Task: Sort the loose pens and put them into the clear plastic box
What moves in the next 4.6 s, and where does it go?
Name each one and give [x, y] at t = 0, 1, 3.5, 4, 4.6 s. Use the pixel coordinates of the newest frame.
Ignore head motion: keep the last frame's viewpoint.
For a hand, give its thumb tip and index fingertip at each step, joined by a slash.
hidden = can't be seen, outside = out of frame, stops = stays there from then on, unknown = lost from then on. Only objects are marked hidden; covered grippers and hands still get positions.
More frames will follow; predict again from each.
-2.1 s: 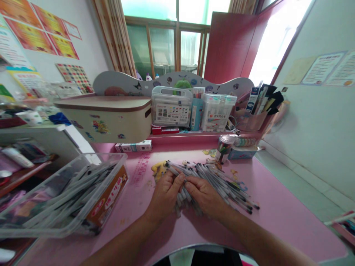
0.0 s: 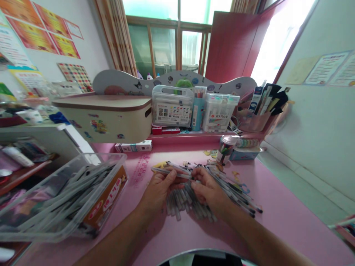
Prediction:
right hand: [191, 180]/[192, 178] [188, 181]/[191, 186] [201, 182]/[193, 177] [197, 180]/[196, 180] [198, 181]/[196, 183]

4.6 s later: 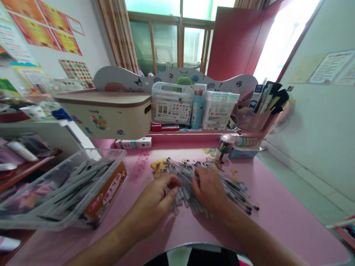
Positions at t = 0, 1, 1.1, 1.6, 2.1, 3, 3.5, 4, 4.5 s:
translucent grey gel pen: hidden [175, 179] [176, 180] [177, 181] [175, 180] [173, 201] [172, 176] stops
left hand: [181, 190]/[185, 191] [183, 177]/[185, 184] [183, 178]/[184, 186] [184, 181]/[185, 188] [183, 180]/[182, 192] [184, 182]/[189, 196] [180, 174]/[182, 175] [177, 172]/[179, 174] [176, 171]/[179, 174]

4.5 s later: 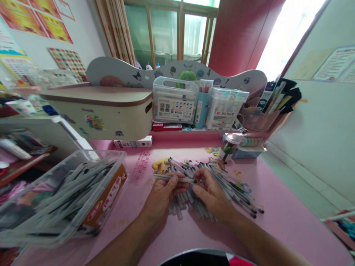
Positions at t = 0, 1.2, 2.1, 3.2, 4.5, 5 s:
translucent grey gel pen: [174, 179] [154, 168] [188, 206] [164, 183] [168, 171] hidden
left hand: [180, 175]/[183, 177] [155, 162]/[161, 162] [190, 189]/[194, 187] [171, 179]/[170, 173] [179, 180]/[178, 178] unknown
right hand: [193, 181]/[193, 183] [191, 180]/[196, 188] [195, 189]/[188, 190] [208, 175]/[201, 170] [193, 185]/[193, 184] [196, 186]/[195, 186]

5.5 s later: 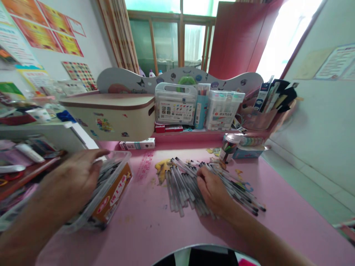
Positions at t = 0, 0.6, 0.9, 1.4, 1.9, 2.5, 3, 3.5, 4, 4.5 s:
translucent grey gel pen: hidden [186, 174] [183, 176] [182, 176] [171, 198] [178, 178] [177, 174] [175, 173] [176, 174] [171, 168]
left hand: [110, 161]/[113, 155] [193, 174]/[192, 176] [191, 176]/[188, 179] [189, 176]/[188, 179] [186, 185]/[188, 181] [189, 179]/[191, 174] [187, 172]/[188, 173] [184, 170]/[186, 172] [185, 170]/[186, 173] [176, 164]/[178, 168]
right hand: [199, 177]/[197, 182] [189, 183]/[190, 192] [189, 184]/[189, 195] [187, 186]/[184, 192] [197, 170]/[198, 185] [198, 168]/[202, 181] [194, 172]/[196, 186] [191, 178]/[195, 179] [195, 174]/[193, 181] [193, 183]/[198, 179]

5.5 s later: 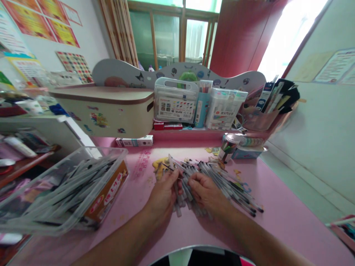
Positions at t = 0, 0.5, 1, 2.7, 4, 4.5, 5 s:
translucent grey gel pen: [174, 181] [183, 198] [171, 184] hidden hidden hidden hidden
translucent grey gel pen: hidden hidden hidden [207, 161] [185, 167] [181, 164] [175, 184]
right hand: [187, 177]/[190, 185] [186, 190]/[179, 191] [210, 166]/[208, 168] [208, 164]/[202, 160] [193, 178]/[189, 185] [192, 177]/[187, 180] [201, 167]/[202, 176]

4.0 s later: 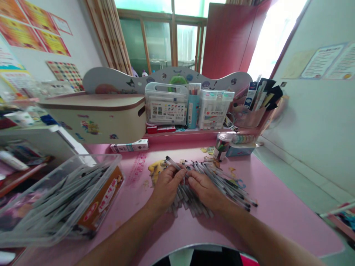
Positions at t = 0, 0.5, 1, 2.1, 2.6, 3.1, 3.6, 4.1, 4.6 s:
translucent grey gel pen: [179, 168] [174, 165] [169, 186] [175, 167] [173, 167] [171, 167] [171, 166] [131, 154] [177, 209]
left hand: [186, 169]/[187, 173] [182, 166]/[183, 169] [183, 174]/[183, 172] [179, 161]/[183, 165] [178, 161]/[182, 166] [178, 161]/[182, 167] [178, 162]/[182, 168] [143, 150]/[144, 151] [179, 186]/[181, 187]
right hand: [187, 178]/[184, 185] [185, 177]/[181, 181] [194, 167]/[195, 175] [193, 167]/[195, 180] [190, 172]/[193, 176] [191, 170]/[189, 178] [188, 171]/[188, 181] [188, 173]/[190, 177] [187, 183]/[182, 188]

